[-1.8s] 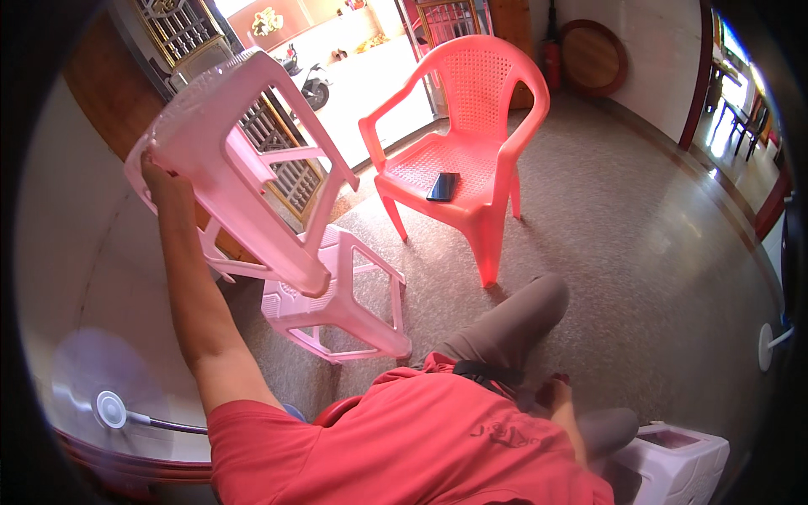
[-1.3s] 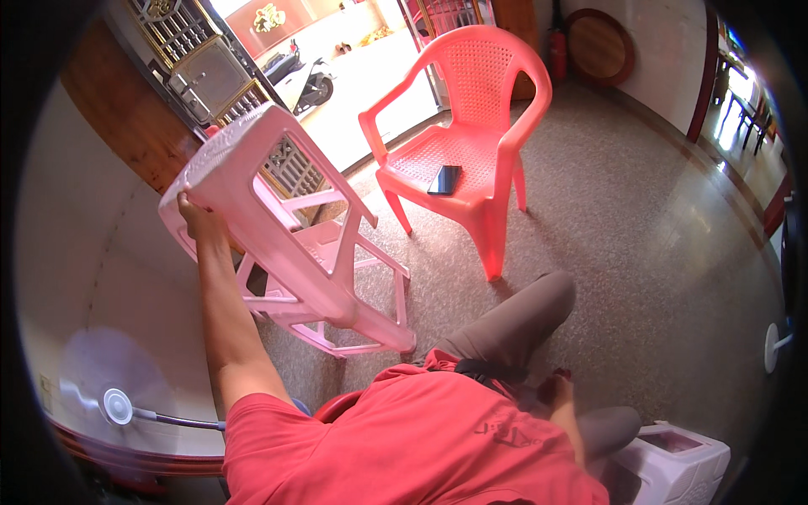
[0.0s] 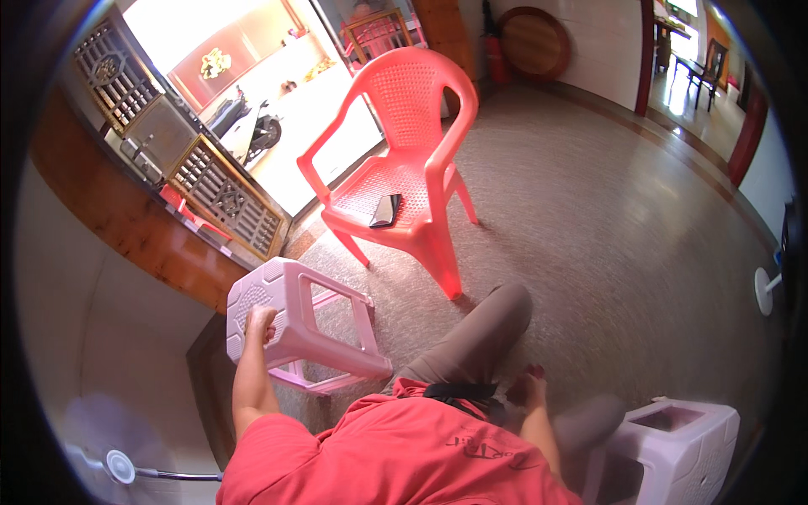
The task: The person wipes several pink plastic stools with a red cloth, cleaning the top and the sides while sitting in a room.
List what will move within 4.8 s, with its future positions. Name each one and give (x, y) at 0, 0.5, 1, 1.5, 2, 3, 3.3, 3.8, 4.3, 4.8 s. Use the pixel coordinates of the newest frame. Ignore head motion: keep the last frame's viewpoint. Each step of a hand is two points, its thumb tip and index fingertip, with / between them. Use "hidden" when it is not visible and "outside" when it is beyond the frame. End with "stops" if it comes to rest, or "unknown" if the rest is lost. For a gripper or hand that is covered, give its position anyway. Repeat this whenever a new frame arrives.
pink plastic stool: (300, 323) (307, 300) stops
pink plastic stool: (667, 454) (667, 454) (667, 454) (680, 472) (679, 472) hidden (749, 272) (597, 305) (584, 319) (587, 305)
red cloth: (524, 384) (534, 371) outside outside outside hidden hidden (647, 386) (641, 400) (652, 389)
left hand: (272, 307)/(271, 324) (499, 284)/(488, 276) (611, 406)/(608, 397) (698, 430)/(679, 428) (692, 433)/(686, 427) unknown

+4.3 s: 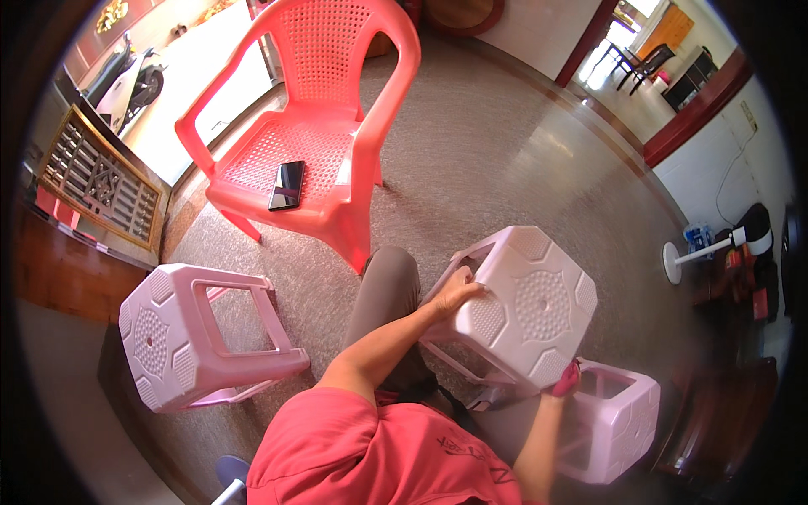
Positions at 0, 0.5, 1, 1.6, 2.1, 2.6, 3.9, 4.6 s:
pink plastic stool: (514, 309) (527, 308) (532, 316) (548, 319) (549, 318) (547, 317) stops
red cloth: (567, 376) (580, 372) (607, 369) (543, 354) (527, 340) (557, 319) (528, 327) (550, 273)
left hand: (482, 288)/(474, 284) (477, 281)/(476, 280) (467, 274)/(466, 278) (493, 261)/(481, 239) (510, 266)/(486, 251) (512, 268)/(486, 254) (495, 251)/(488, 250) (495, 251)/(481, 256)
right hand: (570, 364)/(571, 352) (608, 379)/(602, 359) (628, 374)/(618, 359) (493, 360)/(525, 324) (504, 341)/(527, 324) (555, 328)/(572, 316) (478, 337)/(501, 308) (553, 267)/(565, 253)

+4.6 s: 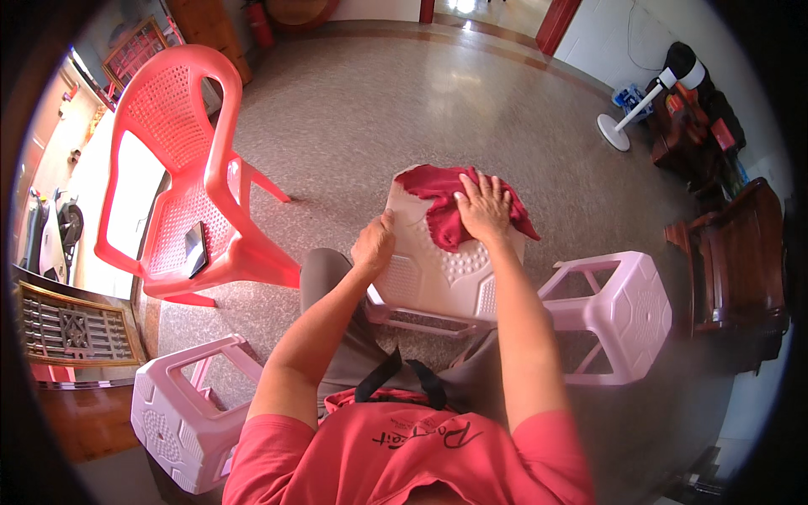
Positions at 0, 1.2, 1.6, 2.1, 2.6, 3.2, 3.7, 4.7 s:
pink plastic stool: (448, 250) (456, 251) (456, 253) (455, 254) (455, 252) (452, 254) (449, 253) (443, 207)
red cloth: (457, 202) (446, 285) (471, 288) (475, 282) (443, 268) (493, 264) (497, 264) (451, 179)
left hand: (386, 211)/(383, 222) (381, 208)/(381, 218) (382, 208)/(380, 217) (384, 208)/(384, 217) (381, 208)/(383, 217) (388, 212)/(389, 223) (379, 246)/(391, 249) (383, 165)/(410, 172)
right hand: (458, 195)/(467, 174) (433, 316)/(437, 282) (477, 318)/(490, 277) (448, 301)/(470, 269) (417, 268)/(426, 238) (509, 269)/(524, 249) (519, 267)/(524, 257) (444, 197)/(460, 171)

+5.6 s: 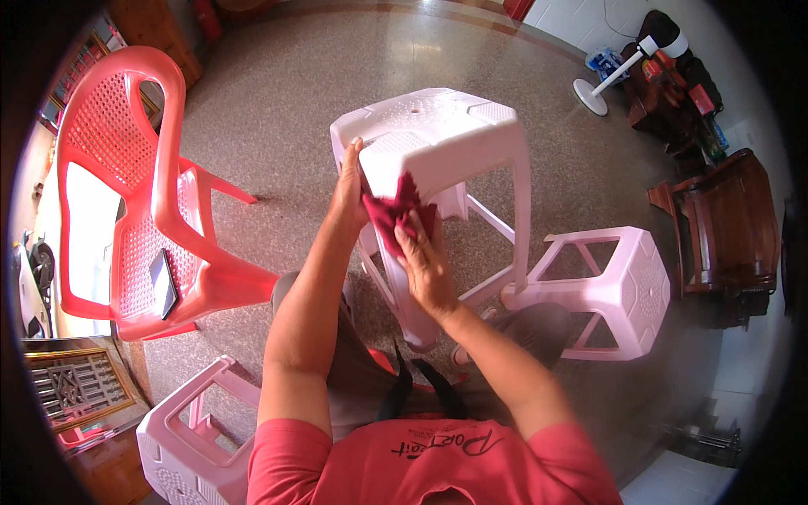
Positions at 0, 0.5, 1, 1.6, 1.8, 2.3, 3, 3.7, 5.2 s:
pink plastic stool: (433, 206) (434, 207) (433, 209) (434, 205) (429, 199) (428, 196) (424, 192) (429, 191) (423, 183)
red cloth: (399, 215) (418, 293) (469, 269) (472, 147) (478, 112) (510, 229) (495, 227) (478, 247) (438, 226)
left hand: (355, 139)/(387, 143) (352, 133)/(383, 145) (357, 136)/(386, 148) (347, 137)/(380, 146) (341, 136)/(373, 146) (325, 130)/(353, 132) (371, 146)/(348, 137) (382, 148)/(358, 138) (403, 148)/(368, 144)
right hand: (404, 254)/(400, 225) (427, 321)/(423, 302) (500, 258)/(486, 251) (435, 129)/(444, 114) (478, 137)/(496, 112) (500, 240)/(521, 227) (492, 228)/(506, 226) (492, 246)/(503, 242) (430, 240)/(441, 217)

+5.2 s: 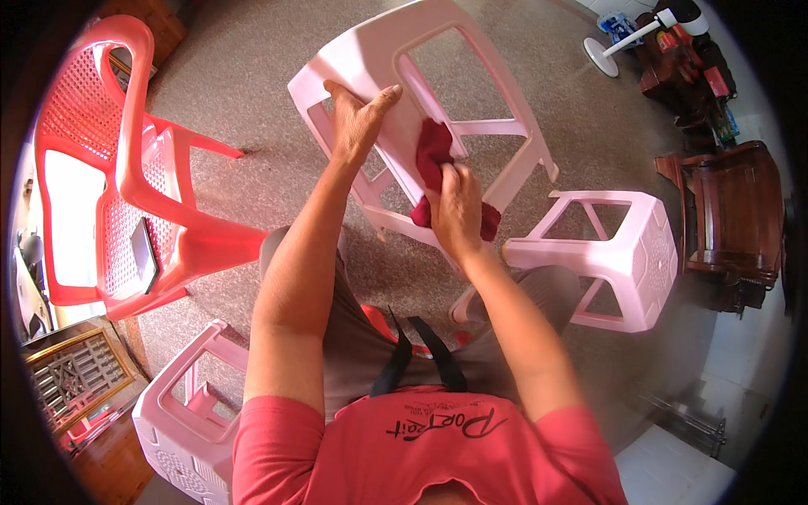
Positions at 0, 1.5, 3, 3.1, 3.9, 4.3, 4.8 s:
pink plastic stool: (423, 126) (413, 130) (432, 129) (431, 129) (417, 135) (419, 149) (417, 150)
red cloth: (439, 174) (504, 193) (495, 170) (496, 169) (466, 195) (483, 159) (471, 216)
left hand: (400, 86)/(359, 83) (355, 83)/(321, 109) (369, 76)/(334, 111) (369, 77)/(333, 113) (362, 98)/(352, 113) (363, 109)/(346, 127) (359, 112)/(352, 123)
right hand: (430, 190)/(443, 165) (495, 213)/(508, 200) (524, 171)/(535, 156) (520, 171)/(532, 155) (482, 193)/(489, 180) (502, 150)/(512, 136) (482, 218)/(499, 206)

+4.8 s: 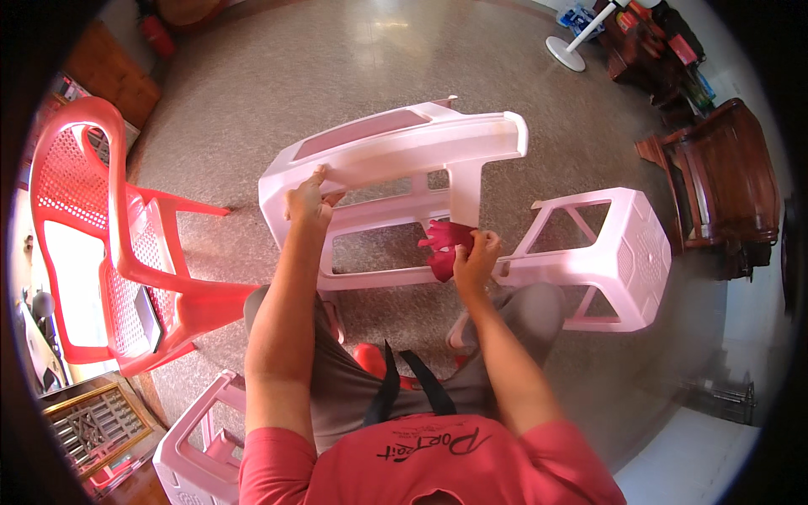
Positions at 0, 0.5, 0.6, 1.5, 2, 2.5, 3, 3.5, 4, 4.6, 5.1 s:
pink plastic stool: (385, 192) (391, 201) (391, 203) (388, 207) (392, 209) (397, 200) (389, 183) (394, 183) (400, 212) (393, 205) (399, 216)
red cloth: (448, 247) (474, 225) (478, 225) (500, 235) (497, 233) (497, 234) (464, 164) (401, 172) (435, 180) (464, 188) (454, 194)
left hand: (323, 165)/(320, 176) (325, 146)/(325, 145) (336, 144)/(310, 153) (471, 225)/(446, 169) (294, 210)/(291, 215) (295, 165)/(307, 197) (294, 164)/(296, 186) (303, 159)/(301, 181) (304, 171)/(301, 191) (310, 171)/(304, 198) (318, 184)/(308, 202)
right hand: (459, 247)/(474, 233) (488, 207)/(490, 203) (494, 205)/(493, 205) (514, 216)/(509, 215) (513, 218)/(503, 219) (511, 223)/(513, 223) (482, 157)/(511, 145) (401, 179)/(409, 177) (421, 182)/(450, 184) (471, 166)/(479, 178) (457, 165)/(467, 157)

